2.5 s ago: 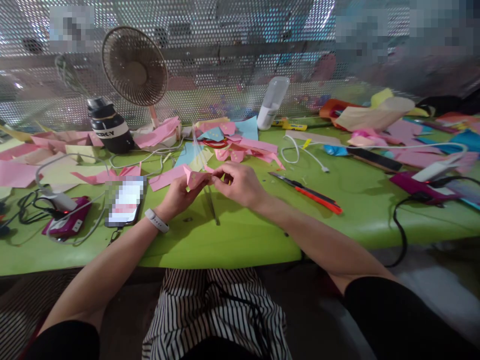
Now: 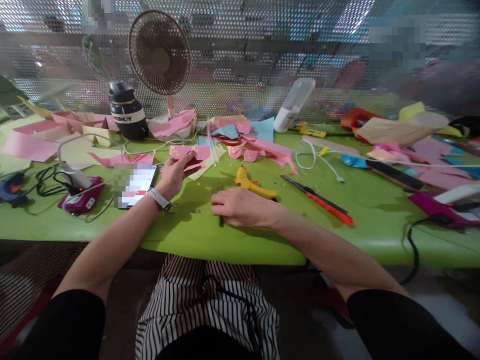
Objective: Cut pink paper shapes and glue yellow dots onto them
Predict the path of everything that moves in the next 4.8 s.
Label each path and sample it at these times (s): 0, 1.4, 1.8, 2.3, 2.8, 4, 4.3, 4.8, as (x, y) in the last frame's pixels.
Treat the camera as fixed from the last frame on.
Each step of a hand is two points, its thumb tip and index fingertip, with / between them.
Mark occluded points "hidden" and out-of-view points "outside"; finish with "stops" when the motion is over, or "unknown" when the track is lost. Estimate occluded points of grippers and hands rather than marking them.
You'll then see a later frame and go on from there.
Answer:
folded pink paper piece: (190, 152) (189, 153) (190, 154) (191, 154) (191, 153) (204, 164) stops
metal tweezers: (221, 210) (217, 209) (218, 203) (215, 194) (245, 163) (258, 163) stops
left hand: (196, 151)/(193, 155) (194, 153)/(193, 156) (193, 154)/(194, 156) (195, 154)/(195, 156) (195, 154)/(194, 156) (212, 166)/(210, 167) (214, 166)/(212, 167) (216, 168)/(213, 169)
right hand: (223, 211)/(219, 217) (220, 211)/(218, 217) (219, 203)/(217, 207) (214, 199)/(222, 203) (237, 170)/(228, 165) (232, 158)/(235, 159) stops

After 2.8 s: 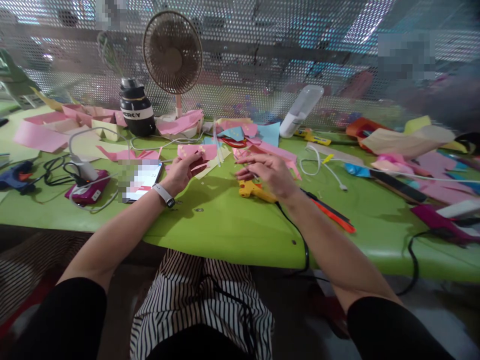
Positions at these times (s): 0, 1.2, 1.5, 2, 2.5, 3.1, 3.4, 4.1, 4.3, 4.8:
folded pink paper piece: (197, 151) (210, 162) (212, 162) (212, 163) (212, 163) (213, 165) stops
metal tweezers: (251, 164) (265, 164) stops
left hand: (202, 153)/(201, 154) (219, 165)/(216, 166) (220, 166)/(217, 166) (222, 167)/(219, 168) (222, 168)/(219, 168) (223, 169)/(220, 169) (224, 172)/(220, 171) stops
right hand: (243, 170)/(233, 165) (239, 158)/(241, 159) (241, 158)/(243, 158) (241, 158)/(243, 160) (241, 159)/(242, 161) (241, 158)/(243, 156) (243, 156)/(245, 147) (242, 158)/(241, 155) (242, 156)/(242, 149) (243, 156)/(242, 149)

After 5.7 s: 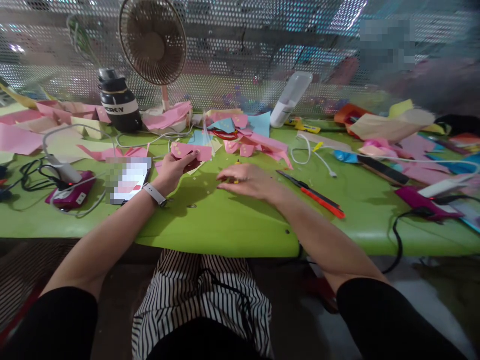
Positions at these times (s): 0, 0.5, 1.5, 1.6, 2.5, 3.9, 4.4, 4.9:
metal tweezers: (229, 182) (230, 203) stops
yellow hot glue gun: (239, 172) (245, 178) (246, 166) (251, 152) (233, 158) (229, 159) (229, 159) (242, 169)
right hand: (220, 187)/(217, 187) (255, 186)/(254, 181) (248, 173)/(249, 169) (250, 163)/(249, 157) (222, 170)/(231, 178) (221, 170)/(222, 173) (221, 169)/(222, 173) (242, 178)/(245, 171)

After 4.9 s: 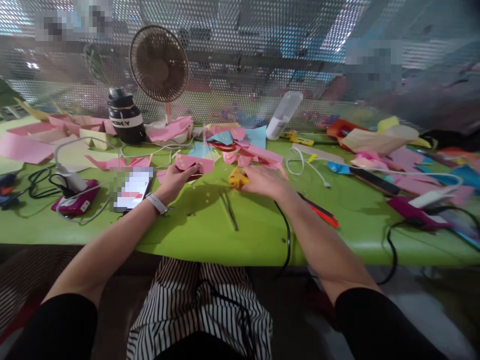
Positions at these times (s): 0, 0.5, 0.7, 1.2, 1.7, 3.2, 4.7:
metal tweezers: (229, 211) (229, 211) (229, 217) (217, 211) (214, 214) (220, 206) (230, 179)
right hand: (240, 188)/(244, 181) (233, 209)/(223, 209) (231, 210)/(218, 211) (226, 211)/(217, 209) (224, 209)/(223, 211) (223, 204)/(211, 205) (217, 180)/(214, 180)

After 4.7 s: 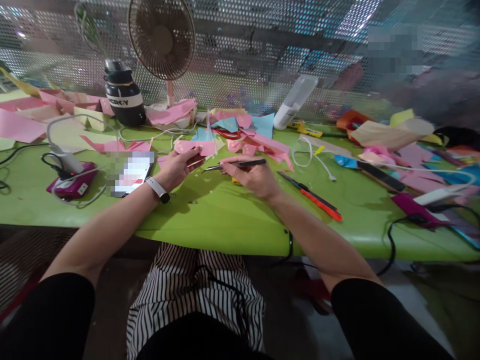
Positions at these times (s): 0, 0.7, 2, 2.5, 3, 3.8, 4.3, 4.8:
folded pink paper piece: (195, 148) (197, 149) (197, 151) (198, 151) (204, 156) (208, 157) stops
metal tweezers: (235, 165) (240, 173) (239, 192) (244, 188) (245, 183) (236, 186) stops
left hand: (202, 148)/(197, 150) (204, 151)/(200, 151) (204, 152)/(201, 153) (205, 153)/(201, 153) (214, 159)/(210, 162) (218, 163)/(217, 163) stops
right hand: (220, 167)/(217, 167) (227, 177)/(228, 177) (228, 196)/(223, 194) (233, 191)/(228, 189) (240, 184)/(230, 179) (233, 185)/(222, 180) stops

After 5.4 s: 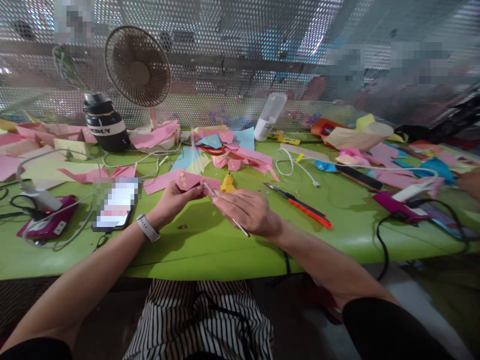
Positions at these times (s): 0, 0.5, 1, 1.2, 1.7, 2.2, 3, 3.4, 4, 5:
folded pink paper piece: (196, 181) (187, 176) (188, 177) (189, 181) (192, 181) (191, 182) (198, 183) stops
metal tweezers: (226, 209) (223, 209) (221, 199) (222, 199) (220, 199) (221, 199) (245, 175) (244, 176) (248, 178) (248, 182)
left hand: (206, 188)/(205, 188) (196, 178)/(192, 179) (196, 179)/(193, 182) (197, 182)/(193, 183) (199, 183)/(196, 184) (199, 183)/(195, 185) (207, 190)/(203, 189) (207, 189)/(204, 187) (208, 191)/(205, 188) (209, 193)/(207, 190)
right hand: (221, 208)/(208, 204) (210, 214)/(208, 213) (208, 200)/(212, 200) (208, 201)/(212, 201) (208, 201)/(212, 200) (207, 203)/(211, 201) (235, 172)/(235, 172) (234, 172)/(234, 172) (234, 176)/(234, 176) (234, 183)/(232, 178)

